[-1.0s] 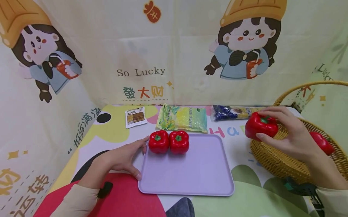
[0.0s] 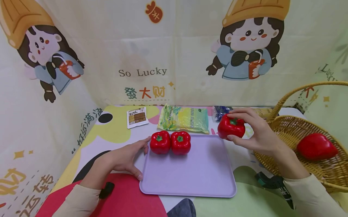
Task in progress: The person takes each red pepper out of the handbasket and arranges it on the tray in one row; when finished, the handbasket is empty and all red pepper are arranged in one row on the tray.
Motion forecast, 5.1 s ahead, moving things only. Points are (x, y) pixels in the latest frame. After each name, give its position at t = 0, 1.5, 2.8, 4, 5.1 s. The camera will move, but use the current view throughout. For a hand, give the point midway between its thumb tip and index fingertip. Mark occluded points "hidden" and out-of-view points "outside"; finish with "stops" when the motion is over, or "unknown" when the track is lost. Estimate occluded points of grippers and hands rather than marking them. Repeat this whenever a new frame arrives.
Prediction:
red bell pepper: (231, 127) (205, 139) (200, 142) stops
left hand: (148, 158) (148, 158) (145, 168) stops
right hand: (231, 129) (203, 141) (198, 144) (213, 135) (246, 131)

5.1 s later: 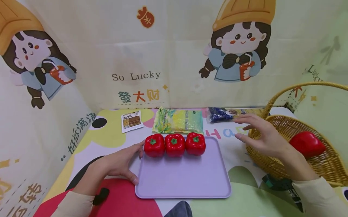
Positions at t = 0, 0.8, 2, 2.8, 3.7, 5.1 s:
red bell pepper: (307, 145) (307, 145) (307, 145) (307, 145) (296, 143) (288, 142)
right hand: (238, 132) (262, 132) (285, 131) (294, 126) (305, 131) (289, 139)

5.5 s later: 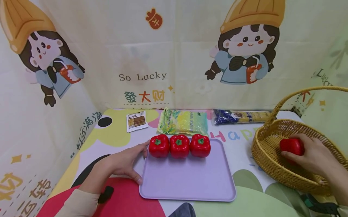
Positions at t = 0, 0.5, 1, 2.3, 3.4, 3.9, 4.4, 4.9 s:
red bell pepper: (293, 149) (295, 144) (288, 139) (253, 138) (228, 139) (224, 143) (221, 145) (220, 146)
left hand: (147, 163) (147, 163) (147, 163) (146, 171) (147, 163) (147, 163) (147, 163) (148, 167)
right hand: (292, 147) (293, 144) (287, 140) (255, 138) (228, 144) (224, 148) (222, 148) (221, 146)

